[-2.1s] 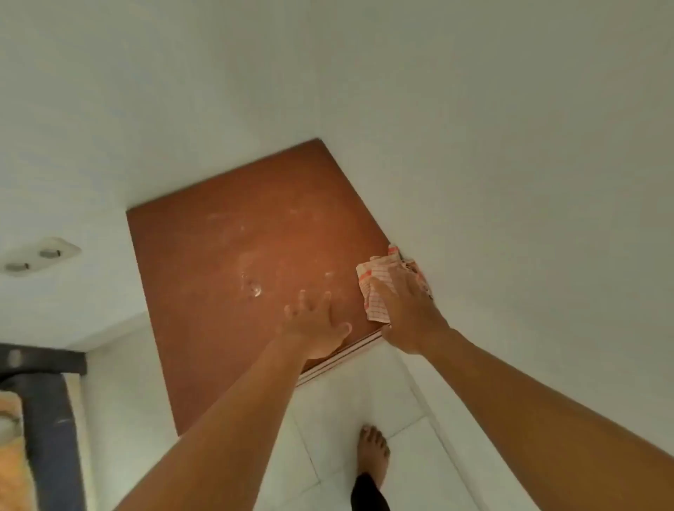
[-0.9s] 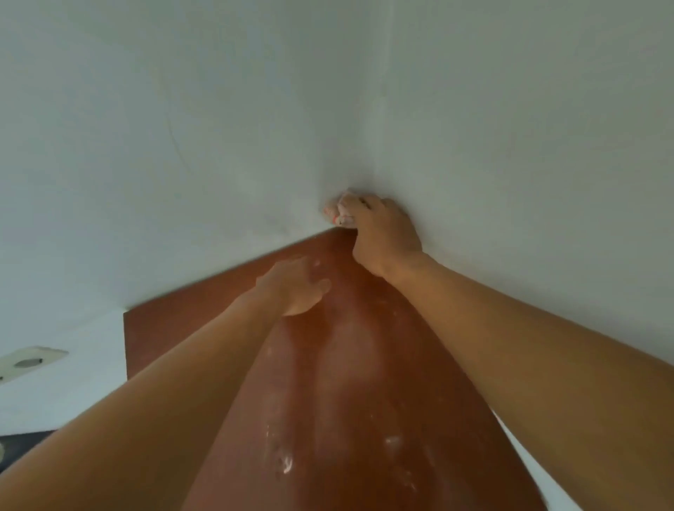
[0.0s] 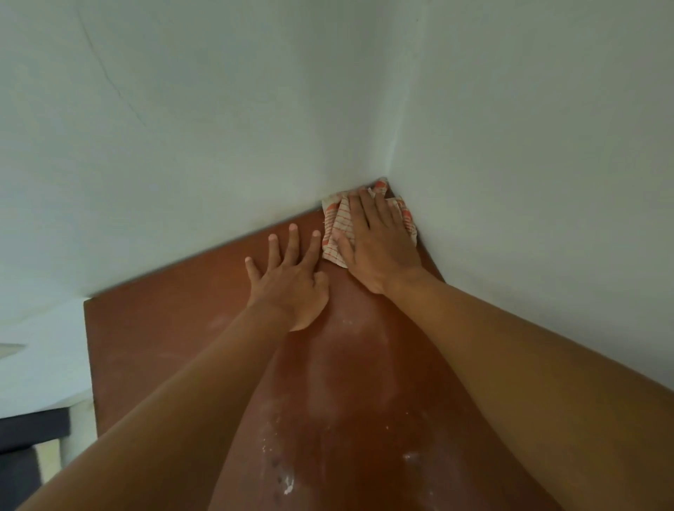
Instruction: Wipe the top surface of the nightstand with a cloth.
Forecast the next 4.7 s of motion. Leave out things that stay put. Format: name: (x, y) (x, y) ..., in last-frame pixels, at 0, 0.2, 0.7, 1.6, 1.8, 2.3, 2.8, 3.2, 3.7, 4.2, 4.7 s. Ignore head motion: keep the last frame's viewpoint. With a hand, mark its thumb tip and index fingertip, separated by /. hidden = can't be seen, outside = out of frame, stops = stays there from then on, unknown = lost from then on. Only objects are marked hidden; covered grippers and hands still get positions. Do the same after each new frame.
white and orange checked cloth: (358, 216) (361, 218) (395, 289) outside outside (338, 254) (327, 231) (348, 303) outside outside (268, 333)
left hand: (319, 268)/(317, 228) (323, 264)/(322, 228) (341, 275)/(331, 243) (404, 484)/(380, 417) (387, 453)/(365, 390) (311, 294)/(302, 260) (283, 275)/(281, 242) (299, 279)/(282, 249) (351, 482)/(335, 417) outside/(325, 505) (226, 393)/(224, 333)
right hand: (338, 232)/(356, 194) (343, 231)/(357, 192) (386, 306)/(400, 262) outside outside (355, 275)/(349, 221) (311, 246)/(311, 211) (334, 330)/(331, 285) outside/(416, 510) outside (307, 354)/(277, 298)

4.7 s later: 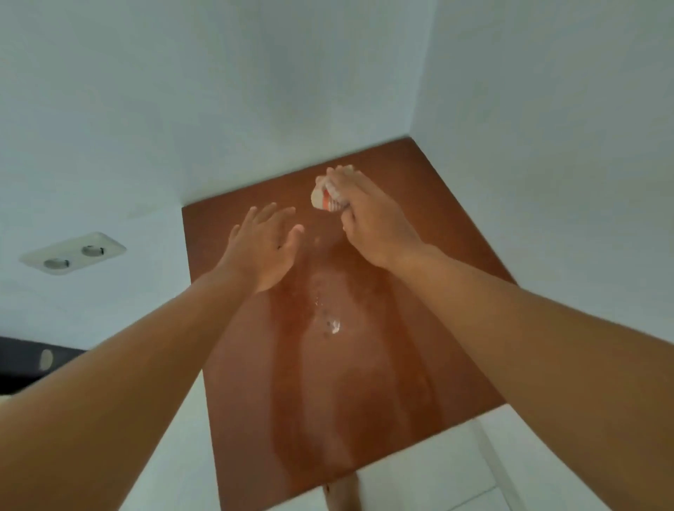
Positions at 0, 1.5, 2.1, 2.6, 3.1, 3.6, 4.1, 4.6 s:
white and orange checked cloth: (329, 194) (366, 322) outside (297, 253) (251, 199) (257, 202) (291, 270) (369, 415)
left hand: (301, 225)/(292, 209) (294, 293)/(287, 270) (298, 414)/(284, 368) (258, 287)/(252, 260) (238, 212)/(238, 196) (237, 210)/(238, 195) (265, 274)/(259, 251) (279, 412)/(269, 367)
right hand: (355, 209)/(336, 170) (368, 349)/(351, 310) outside (328, 268)/(309, 224) (252, 195)/(250, 183) (257, 209)/(257, 187) (292, 285)/(288, 255) (393, 454)/(362, 410)

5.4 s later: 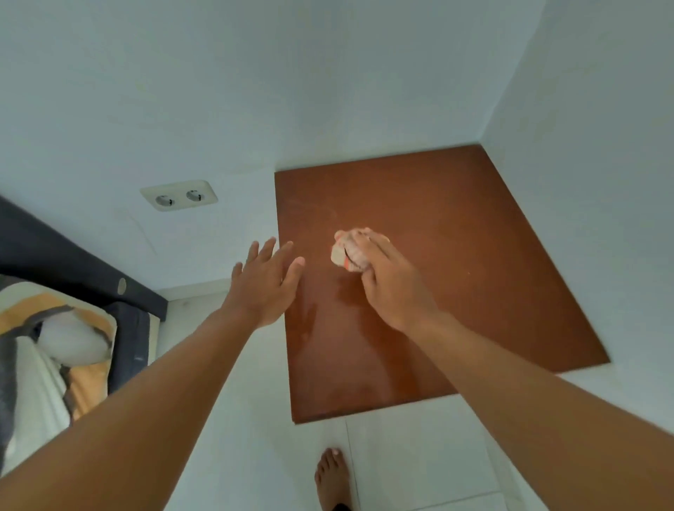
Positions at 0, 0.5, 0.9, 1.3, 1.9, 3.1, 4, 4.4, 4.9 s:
white and orange checked cloth: (351, 250) (297, 172) (301, 179) (308, 192) (339, 327) (299, 232) (292, 185) (294, 195) (302, 272)
left hand: (299, 258)/(289, 241) (286, 176)/(292, 168) (286, 184)/(287, 168) (291, 177)/(288, 174) (299, 301)/(289, 284) (276, 241)/(267, 229) (321, 179)/(297, 170) (319, 189)/(295, 173) (334, 270)/(303, 250)
right hand: (373, 266)/(357, 233) (308, 180)/(302, 164) (300, 183)/(301, 169) (305, 203)/(303, 184) (342, 351)/(336, 315) (325, 243)/(308, 211) (353, 200)/(355, 176) (353, 199)/(354, 175) (377, 272)/(365, 246)

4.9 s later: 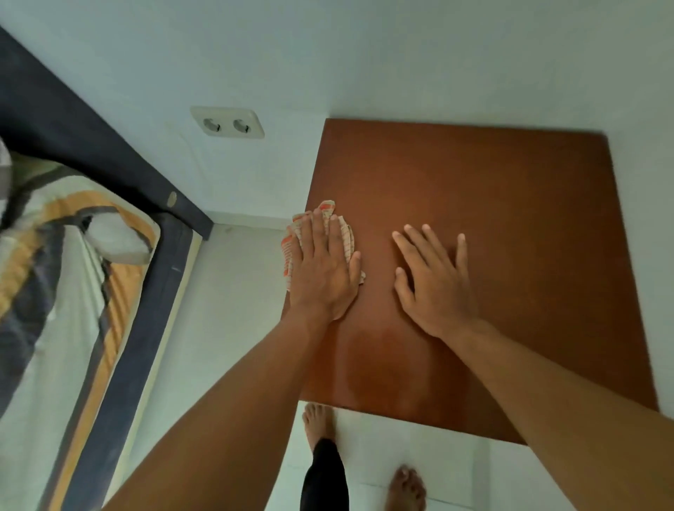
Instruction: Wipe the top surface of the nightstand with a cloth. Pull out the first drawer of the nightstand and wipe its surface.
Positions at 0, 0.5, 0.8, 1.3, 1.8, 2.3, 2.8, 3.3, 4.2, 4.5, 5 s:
white and orange checked cloth: (320, 242) (298, 346) (281, 391) (299, 377) (409, 346) (402, 358) outside (409, 311) outside outside outside
left hand: (354, 250)/(329, 218) (329, 362)/(308, 320) (294, 440)/(283, 411) (309, 417)/(300, 360) (408, 310)/(397, 296) (382, 305)/(389, 287) (283, 440)/(284, 452) (305, 407)/(293, 352) (278, 428)/(277, 386) (301, 435)/(295, 382) (295, 434)/(293, 382)
right hand: (401, 268)/(399, 233) (412, 359)/(414, 313) (420, 415)/(426, 362) (449, 420)/(451, 363) (377, 409)/(401, 305) (411, 345)/(427, 331) (399, 467)/(427, 466) (440, 338)/(418, 291) outside/(446, 497) (417, 478)/(440, 423) (420, 499)/(434, 429)

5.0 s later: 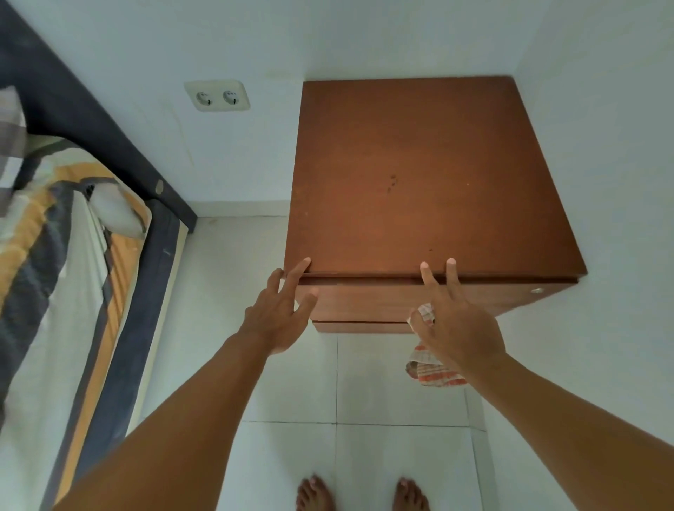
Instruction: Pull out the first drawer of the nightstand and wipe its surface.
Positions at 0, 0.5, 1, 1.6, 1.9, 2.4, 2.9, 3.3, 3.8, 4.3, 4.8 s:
white and orange checked cloth: (430, 356) (426, 328) (324, 287) (386, 294) (480, 295) (561, 294) (505, 281) (418, 297) (495, 290) (556, 294) (430, 302)
wooden drawer with keyhole lock: (423, 296) (433, 308) (422, 310) stops
left hand: (315, 290)/(307, 258) (310, 296)/(299, 261) (283, 297)/(288, 278) (333, 303)/(326, 280) (354, 307)/(338, 280) (355, 307)/(339, 279) (325, 313)/(317, 281) (317, 323)/(314, 288) (320, 319)/(313, 288) (330, 334)/(316, 291) (325, 329)/(316, 291)
right hand: (418, 314)/(422, 289) (419, 315)/(428, 268) (321, 330)/(303, 287) (385, 330)/(368, 286) (472, 329)/(461, 285) (551, 330)/(549, 285) (504, 297)/(498, 271) (401, 322)/(406, 289) (478, 302)/(485, 281) (546, 308)/(541, 282) (406, 312)/(414, 290)

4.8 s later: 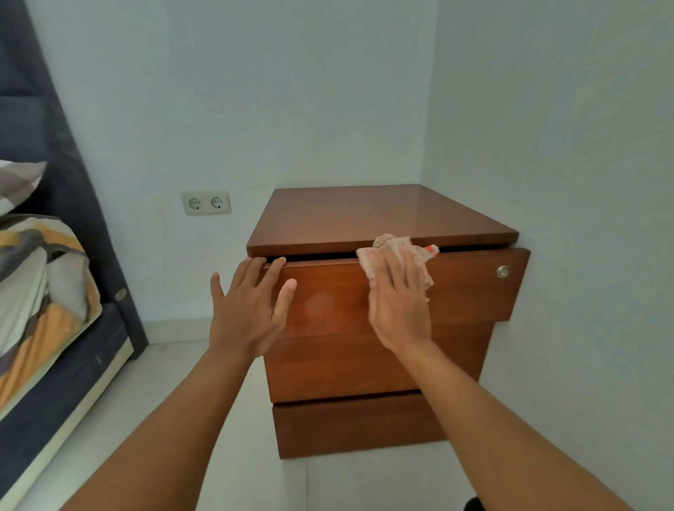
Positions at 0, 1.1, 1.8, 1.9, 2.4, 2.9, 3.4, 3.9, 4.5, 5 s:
white and orange checked cloth: (394, 261) (429, 290) (356, 285) (342, 297) (444, 308) (497, 284) (505, 247) (462, 258) (402, 381) (408, 398)
left hand: (287, 279)/(279, 258) (300, 287)/(282, 260) (303, 287)/(283, 259) (303, 287)/(282, 257) (305, 286)/(283, 259) (306, 289)/(281, 258) (304, 286)/(282, 257) (306, 287)/(282, 255) (311, 327)/(289, 292) (303, 353)/(281, 332)
right hand: (374, 282)/(376, 252) (385, 311)/(412, 276) (358, 325)/(336, 283) (313, 333)/(311, 293) (412, 339)/(422, 300) (484, 319)/(493, 275) (494, 277)/(494, 243) (475, 269)/(464, 261) (374, 334)/(390, 293) (388, 353)/(395, 318)

